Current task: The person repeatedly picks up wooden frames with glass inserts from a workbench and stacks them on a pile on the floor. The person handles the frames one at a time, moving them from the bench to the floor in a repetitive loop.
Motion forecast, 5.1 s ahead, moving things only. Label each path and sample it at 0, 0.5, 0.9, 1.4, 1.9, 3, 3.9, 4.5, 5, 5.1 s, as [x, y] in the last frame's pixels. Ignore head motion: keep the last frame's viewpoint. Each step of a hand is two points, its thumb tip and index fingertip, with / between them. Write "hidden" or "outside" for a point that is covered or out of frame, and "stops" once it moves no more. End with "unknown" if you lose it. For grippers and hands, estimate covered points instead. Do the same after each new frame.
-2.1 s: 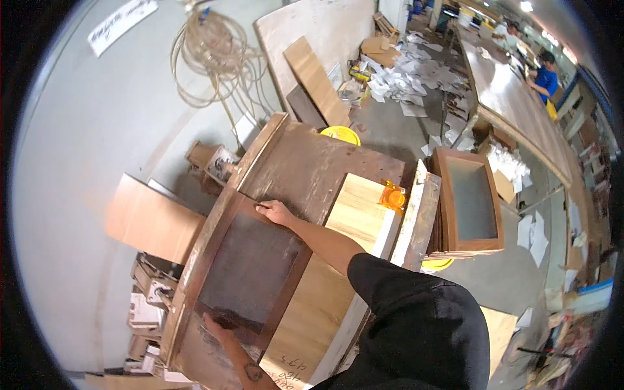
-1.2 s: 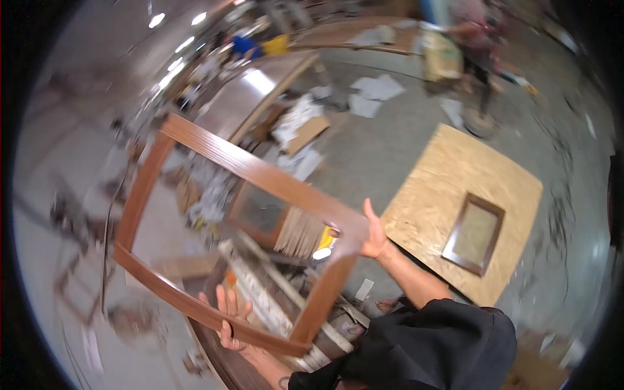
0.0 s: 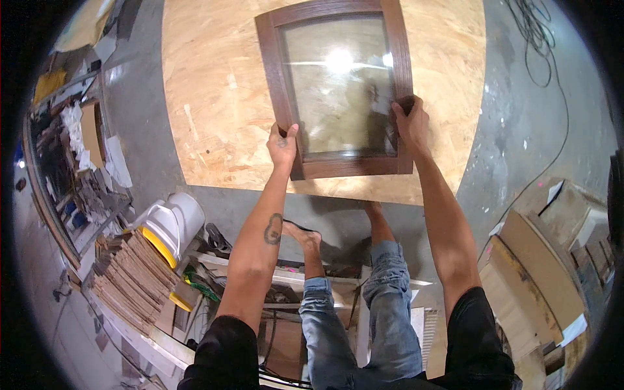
wooden frame with glass insert: [339, 88] [302, 90] [334, 92] stops
wooden frame with glass insert: [116, 301] [116, 301] [116, 301] [110, 299] [106, 346] outside stops
left hand: [295, 124]/[284, 122] [296, 180]/[293, 174] [235, 355]/[239, 351] [219, 365]/[230, 367] [224, 377]/[231, 375] outside/[304, 388] stops
right hand: [395, 104]/[408, 99] [398, 133]/[413, 127] [312, 251]/[324, 236] [121, 279]/[127, 264] [86, 328]/[84, 321] [231, 372]/[225, 365] stops

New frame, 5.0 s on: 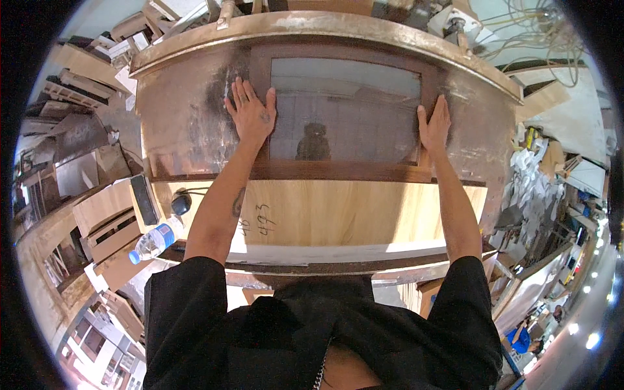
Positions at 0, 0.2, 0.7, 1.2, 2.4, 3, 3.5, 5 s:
wooden frame with glass insert: [344, 111] [345, 112] [344, 110] [344, 110] outside outside [271, 323] [278, 323]
left hand: [271, 92]/[242, 81] [270, 92]/[242, 82] [274, 57]/[247, 68] [250, 56]/[245, 69] outside [360, 380]/[368, 368] [296, 315]/[295, 304] [309, 284]/[302, 274]
right hand: [420, 108]/[441, 96] [420, 108]/[440, 97] [418, 107]/[438, 98] [417, 106]/[436, 96] outside/[442, 378] [310, 385]/[308, 377] [250, 308]/[243, 301] [281, 274]/[283, 272]

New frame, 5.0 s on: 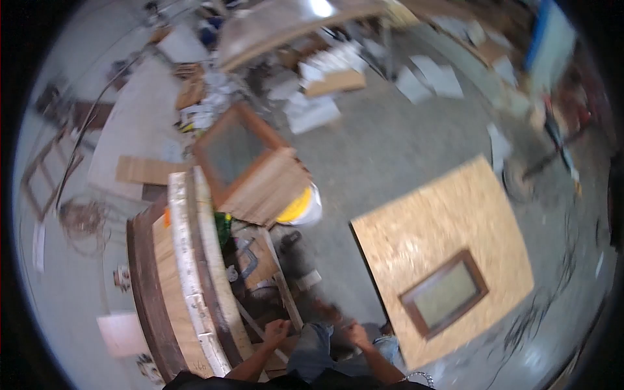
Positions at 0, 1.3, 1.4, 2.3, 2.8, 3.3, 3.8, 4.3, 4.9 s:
wooden frame with glass insert: [234, 151] [234, 140] [223, 130] [161, 320] [173, 322] [173, 324] [176, 322] stops
left hand: [289, 321]/[285, 327] [190, 349]/[197, 351] [163, 332]/[172, 337] [168, 359]/[181, 365] [177, 357]/[180, 369] [174, 358]/[178, 370] [174, 357]/[178, 368] [174, 355]/[178, 367] [174, 357]/[184, 370]
right hand: [342, 328]/[349, 322] [253, 117]/[258, 112] [221, 104]/[226, 91] [142, 283]/[148, 275] [155, 288]/[151, 276] [155, 288]/[149, 278] [155, 286]/[151, 275] [155, 283]/[149, 274] [150, 288]/[153, 277]

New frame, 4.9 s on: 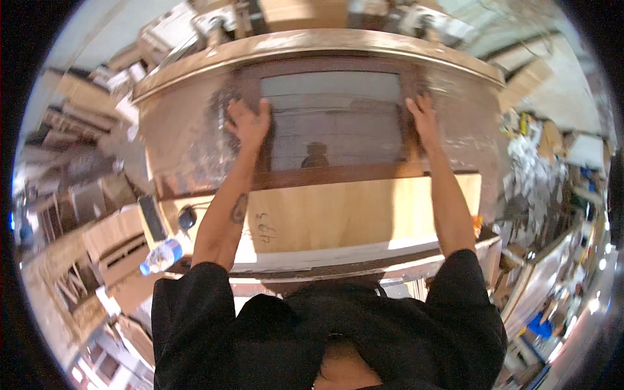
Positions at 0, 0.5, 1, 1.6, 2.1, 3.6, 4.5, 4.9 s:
wooden frame with glass insert: [333, 121] [354, 171] [479, 314] [395, 359] [279, 304] [277, 304] hidden hidden
left hand: [266, 101]/[239, 101] [107, 346]/[68, 262] outside [402, 383]/[411, 370] [300, 324]/[304, 319] [283, 279]/[283, 271] [341, 252]/[342, 239] [249, 266]/[252, 257]
right hand: [409, 100]/[418, 95] [480, 238]/[462, 211] [458, 387]/[474, 367] outside/[352, 387] [259, 323]/[252, 317] [244, 284]/[240, 281] [430, 293]/[425, 290] [429, 313]/[428, 307]

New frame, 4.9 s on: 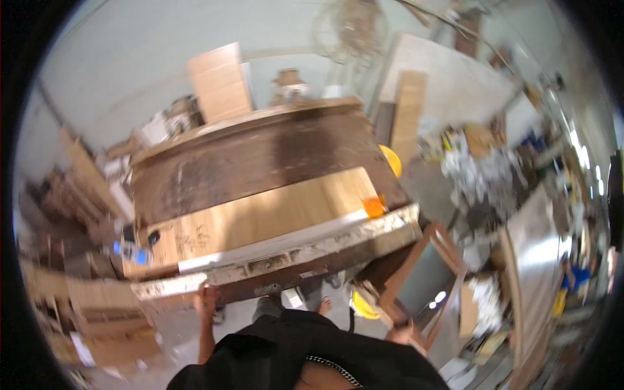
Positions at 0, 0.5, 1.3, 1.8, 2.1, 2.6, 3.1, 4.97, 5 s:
wooden frame with glass insert: [421, 288] [497, 248] [244, 159] [247, 164] [247, 164] [248, 165] [247, 165] [365, 306] [370, 323]
left hand: [204, 287]/[207, 280] [220, 186]/[220, 177] [207, 176]/[194, 184] [209, 169]/[195, 167] [209, 169]/[194, 167] [210, 168]/[195, 167] [211, 168]/[196, 167] [292, 222]/[323, 198] [300, 236]/[334, 215]
right hand: [410, 320]/[406, 316] [522, 252]/[523, 251] [297, 141]/[311, 140] [293, 150]/[305, 140] [292, 149]/[305, 140] [293, 150]/[306, 140] [295, 150]/[307, 140] outside/[387, 385] outside

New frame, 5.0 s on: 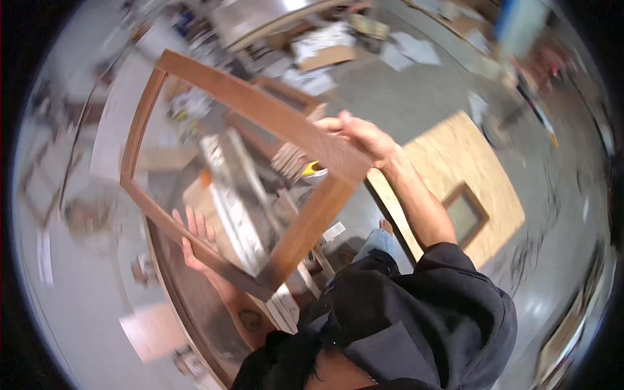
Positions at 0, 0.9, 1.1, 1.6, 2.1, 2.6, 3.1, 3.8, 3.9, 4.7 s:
wooden frame with glass insert: [234, 171] [461, 229] [456, 228] [457, 229] [460, 226] [402, 119] [197, 228] [197, 297] [201, 296] [204, 296]
left hand: [184, 241]/[176, 218] [447, 216]/[441, 211] [436, 224]/[432, 213] [435, 223]/[433, 216] [447, 219]/[440, 215] [368, 223]/[348, 201] [193, 303]/[200, 298] [215, 339]/[227, 346] [210, 336]/[218, 347] [214, 334]/[220, 348]
right hand: [345, 114]/[308, 131] [472, 247]/[474, 254] [464, 251]/[469, 253] [464, 251]/[470, 254] [474, 248]/[471, 257] [413, 146]/[399, 142] [260, 122]/[251, 141] [184, 246]/[190, 233] [181, 251]/[181, 240] [188, 259]/[179, 249]

